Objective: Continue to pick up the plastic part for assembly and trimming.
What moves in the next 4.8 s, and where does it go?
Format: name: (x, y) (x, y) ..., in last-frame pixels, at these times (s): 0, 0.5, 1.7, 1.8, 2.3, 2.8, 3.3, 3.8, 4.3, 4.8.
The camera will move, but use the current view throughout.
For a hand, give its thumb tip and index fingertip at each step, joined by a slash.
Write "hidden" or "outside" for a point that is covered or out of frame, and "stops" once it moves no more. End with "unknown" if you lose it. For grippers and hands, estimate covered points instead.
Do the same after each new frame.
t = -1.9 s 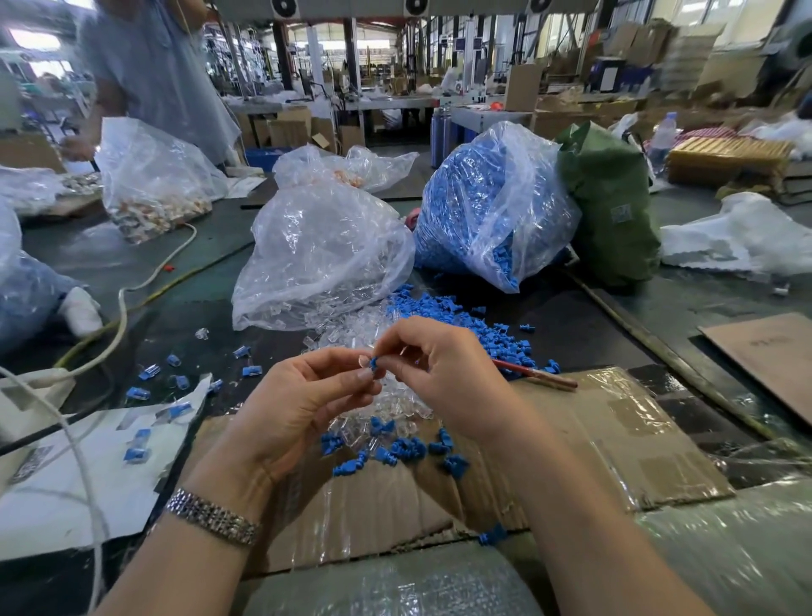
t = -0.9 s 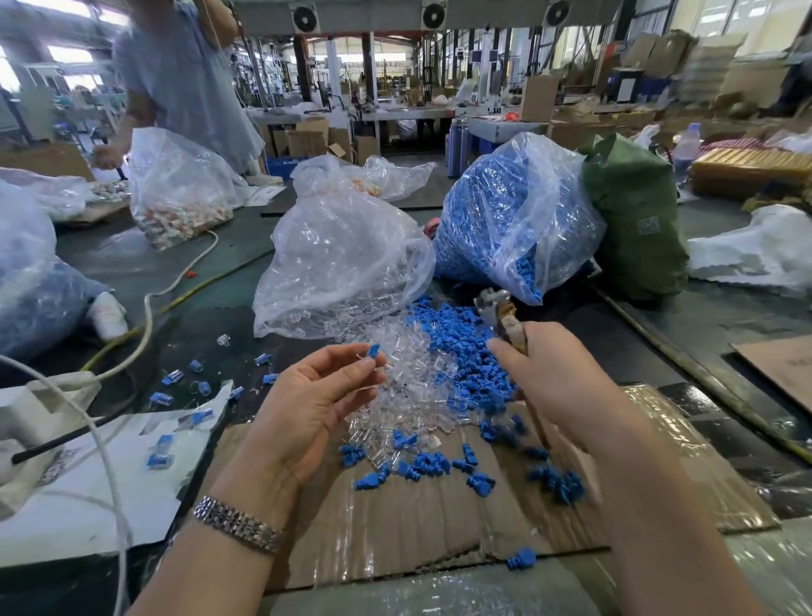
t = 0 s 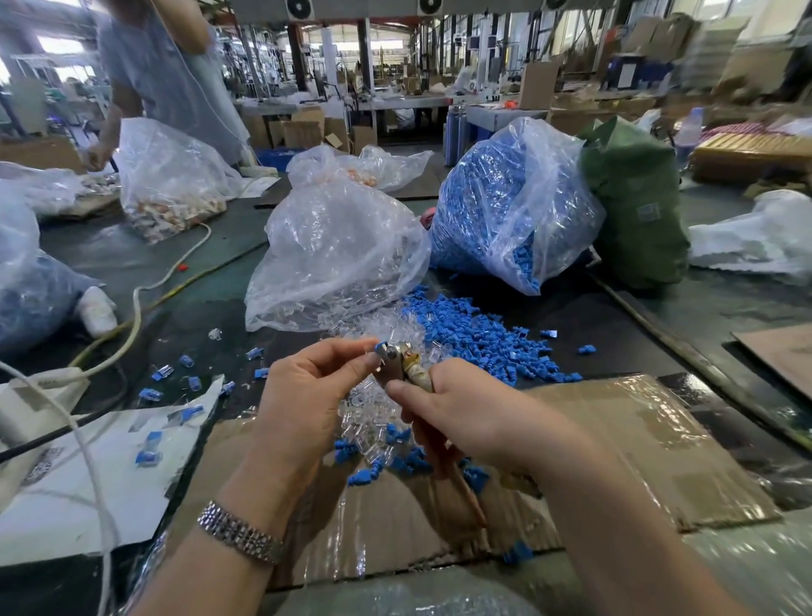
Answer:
red-handled cutting pliers: (416, 378) (476, 333) (578, 399) (578, 399) (578, 399) (578, 399) (578, 399) (496, 369) (417, 380) (413, 382)
blue and clear plastic connector: (379, 349) (250, 354) hidden hidden hidden hidden hidden hidden hidden hidden
blue and clear plastic connector: hidden hidden (376, 375) (379, 371) (392, 373) (392, 378) (395, 368) (379, 351) (360, 332) (376, 346)
left hand: (375, 361)/(382, 342) (257, 364)/(261, 346) (367, 382)/(366, 369) (367, 378)/(377, 368) (383, 374)/(396, 375) (387, 375)/(402, 374) (388, 381)/(397, 367) (370, 366)/(377, 350) (354, 349)/(357, 328) (375, 361)/(378, 340)
right hand: (382, 380)/(406, 425) (452, 340)/(482, 368) (452, 421)/(465, 418) (437, 396)/(448, 398) (409, 361)/(396, 356) (403, 375)/(391, 372) (413, 358)/(410, 334) (492, 388)/(522, 386) (410, 401)/(425, 429) (393, 389)/(418, 431)

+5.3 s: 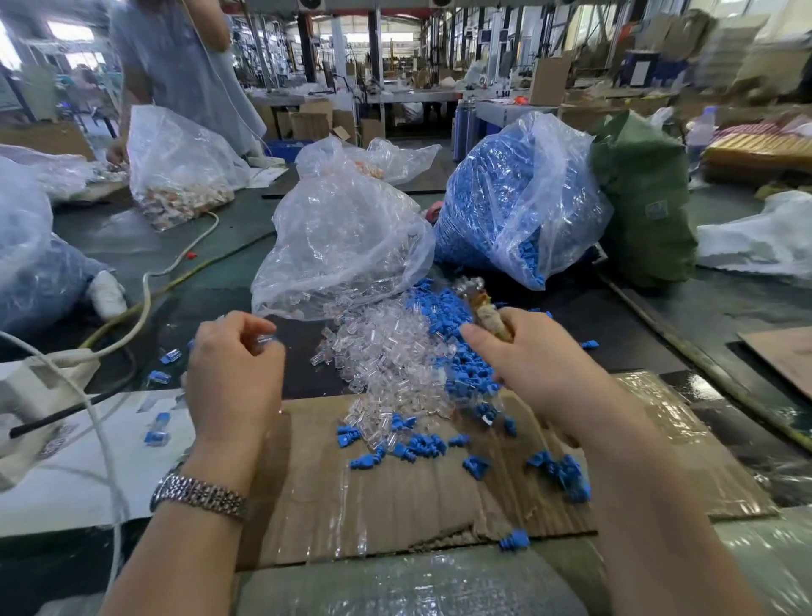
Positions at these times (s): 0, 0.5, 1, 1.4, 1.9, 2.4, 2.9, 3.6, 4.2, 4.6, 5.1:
red-handled cutting pliers: (490, 318) (489, 357) (479, 353) (479, 353) (479, 353) (485, 359) (499, 332) (413, 361) (465, 324) (502, 346) (489, 351)
blue and clear plastic connector: hidden hidden hidden (384, 354) (399, 355) (390, 351) (375, 335) (384, 332) hidden hidden hidden
left hand: (269, 345)/(272, 330) (330, 368)/(335, 361) (358, 367)/(351, 357) (375, 367)/(387, 356) (394, 370)/(400, 355) (385, 366)/(391, 347) (367, 353)/(374, 335) (383, 344)/(386, 327) (290, 327)/(290, 313) (308, 378)/(311, 374) (343, 392)/(353, 384)
right hand: (460, 328)/(488, 358) (470, 373)/(508, 368) (474, 414)/(479, 406) (452, 380)/(453, 384) (407, 351)/(408, 353) (469, 371)/(515, 353) (500, 357)/(519, 371) (403, 388)/(423, 423) (438, 335)/(454, 371) (485, 363)/(521, 367) (474, 369)/(483, 357)

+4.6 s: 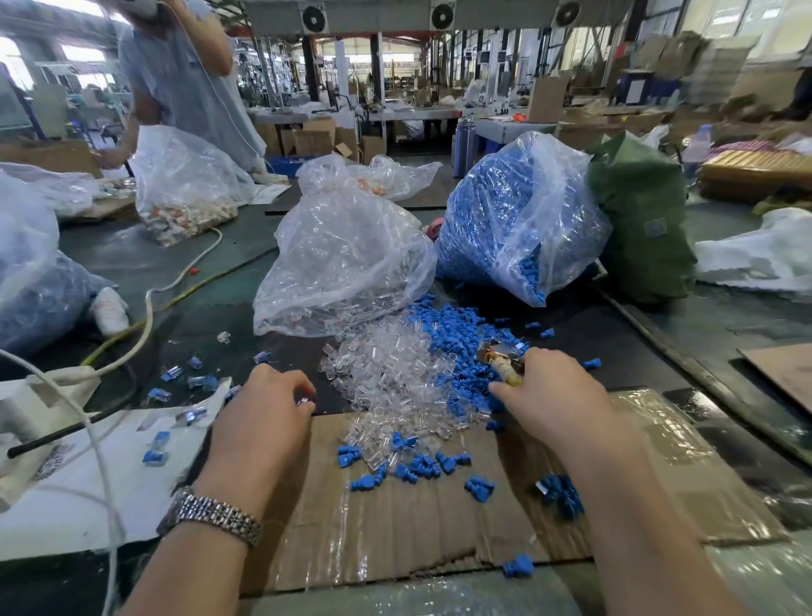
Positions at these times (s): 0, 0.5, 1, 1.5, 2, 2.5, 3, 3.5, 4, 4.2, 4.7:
red-handled cutting pliers: (504, 365) (492, 370) (575, 411) stops
blue and clear plastic connector: hidden hidden hidden hidden hidden hidden (387, 386) (399, 373) stops
left hand: (309, 396)/(313, 391) (344, 410)/(355, 402) (377, 414)/(383, 396) (365, 439)/(367, 416) (359, 430)/(360, 418) (386, 424)/(378, 425) (385, 394)/(382, 386) (398, 361)/(406, 379) (392, 387)/(398, 366) (390, 387)/(404, 374) (395, 390)/(404, 376)
right hand: (487, 380)/(524, 385) (476, 386)/(485, 374) (452, 403)/(453, 403) (444, 401)/(443, 399) (457, 380)/(461, 383) (439, 374)/(450, 375) (423, 371)/(420, 373) (402, 377)/(400, 375) (407, 365)/(406, 368) (407, 369)/(408, 370) (409, 373)/(407, 375)

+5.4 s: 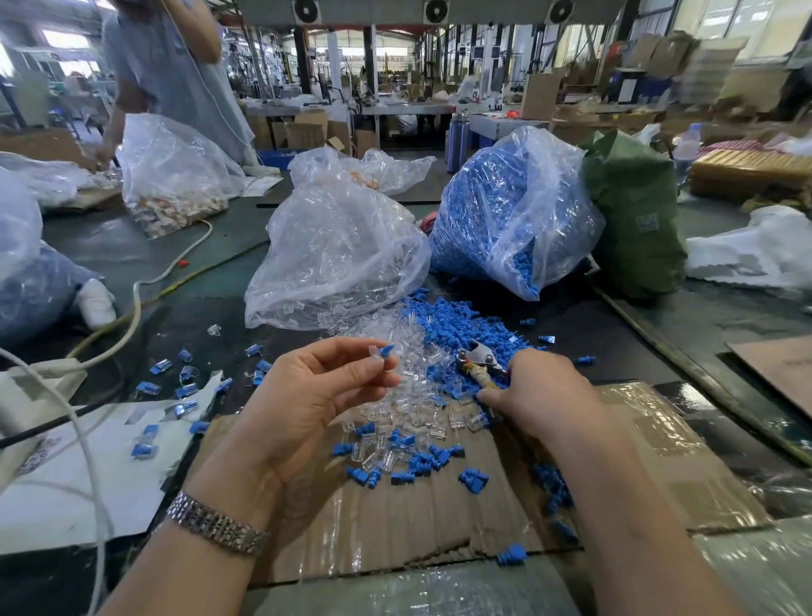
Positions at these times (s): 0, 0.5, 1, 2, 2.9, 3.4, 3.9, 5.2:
red-handled cutting pliers: (485, 373) (444, 364) (421, 380) (493, 377) (583, 413) stops
blue and clear plastic connector: (382, 352) (367, 331) (386, 345) hidden hidden hidden hidden hidden
blue and clear plastic connector: hidden hidden hidden hidden (369, 370) (415, 379) (412, 379) (409, 373)
left hand: (375, 368)/(387, 350) (360, 349)/(367, 330) (383, 362)/(387, 345) (346, 399)/(351, 391) (370, 370)/(373, 377) (408, 393)/(410, 383) (402, 380)/(418, 368) (404, 391)/(414, 377)
right hand: (479, 392)/(516, 398) (428, 381)/(431, 408) (401, 396)/(408, 426) (473, 387)/(511, 383) (459, 395)/(450, 395) (416, 387)/(404, 361) (419, 360)/(424, 347) (420, 370)/(412, 368)

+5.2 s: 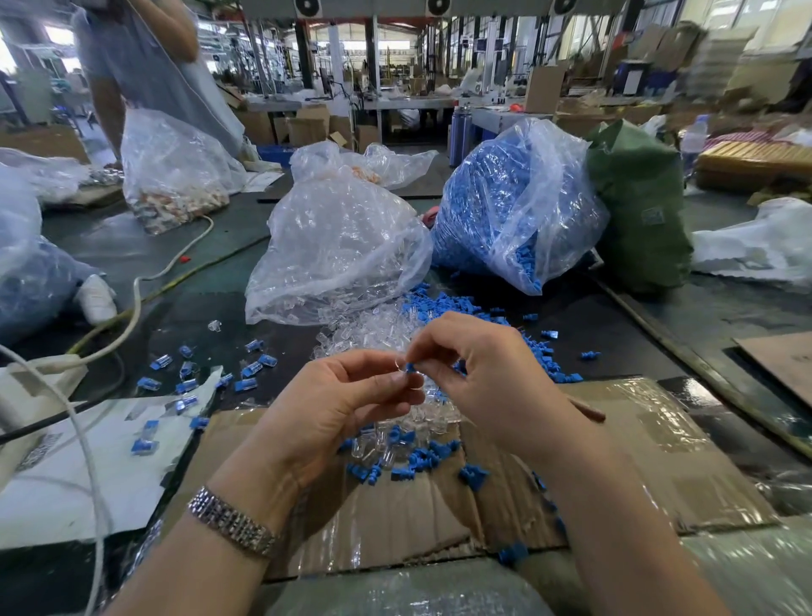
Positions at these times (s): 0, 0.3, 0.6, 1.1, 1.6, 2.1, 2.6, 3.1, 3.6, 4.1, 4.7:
red-handled cutting pliers: (586, 410) (586, 410) (586, 410) (485, 366) (497, 317) (418, 366) (416, 371) (499, 356) (486, 368) (578, 410) (578, 410)
blue and clear plastic connector: (409, 368) (406, 370) (396, 357) (391, 350) (370, 330) (382, 335) (380, 339) hidden hidden hidden hidden
left hand: (403, 386)/(413, 372) (406, 385)/(414, 368) (391, 377)/(399, 361) (383, 368)/(390, 353) (366, 347)/(371, 331) (378, 353)/(383, 331) (379, 350)/(386, 337) (300, 367)/(308, 354) (351, 404)/(363, 392) (361, 424)/(369, 405) (368, 401)/(369, 383)
right hand: (419, 365)/(411, 363) (418, 365)/(406, 364) (441, 344)/(448, 323) (479, 384)/(505, 394) (481, 328)/(505, 361) (399, 386)/(425, 419) (388, 374)/(411, 423) (478, 370)/(521, 377) (477, 365)/(483, 351) (445, 383)/(450, 373) (442, 387)/(434, 376)

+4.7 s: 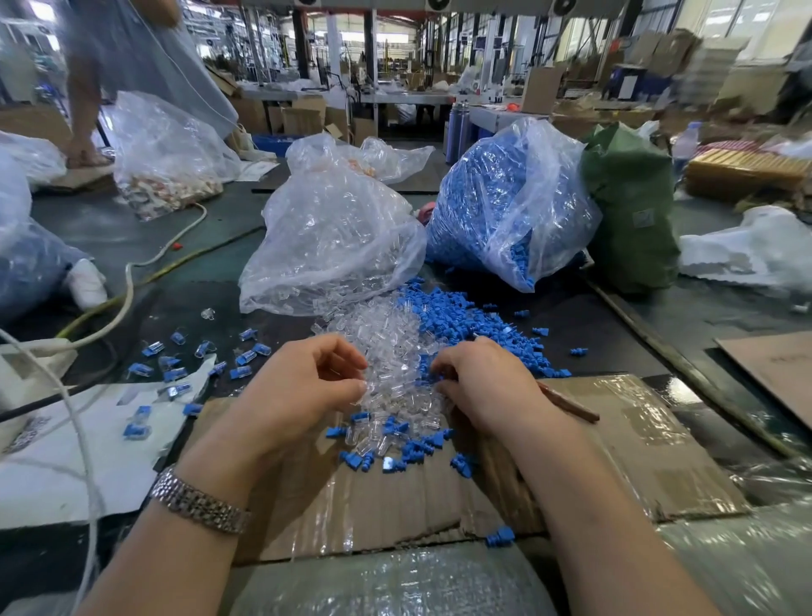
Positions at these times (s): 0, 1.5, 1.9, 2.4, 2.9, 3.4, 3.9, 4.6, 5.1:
red-handled cutting pliers: (567, 404) (567, 404) (486, 363) (455, 339) (419, 361) (410, 355) (496, 348) (570, 401) (570, 401)
blue and clear plastic connector: (365, 375) (389, 355) (386, 350) (371, 325) (386, 331) (367, 320) (276, 331) stops
left hand: (364, 390)/(364, 373) (381, 375)/(390, 356) (374, 369)/(383, 352) (366, 343)/(369, 324) (382, 349)/(385, 331) (367, 335)/(366, 316) (340, 388)/(342, 383) (369, 391)/(352, 385) (368, 395)/(356, 393)
right hand: (435, 378)/(428, 368) (394, 356)/(392, 356) (481, 382)/(508, 386) (433, 351)/(449, 384) (398, 373)/(420, 407) (393, 355)/(408, 395) (474, 359)/(511, 357) (436, 369)/(449, 360) (439, 374)/(450, 372)

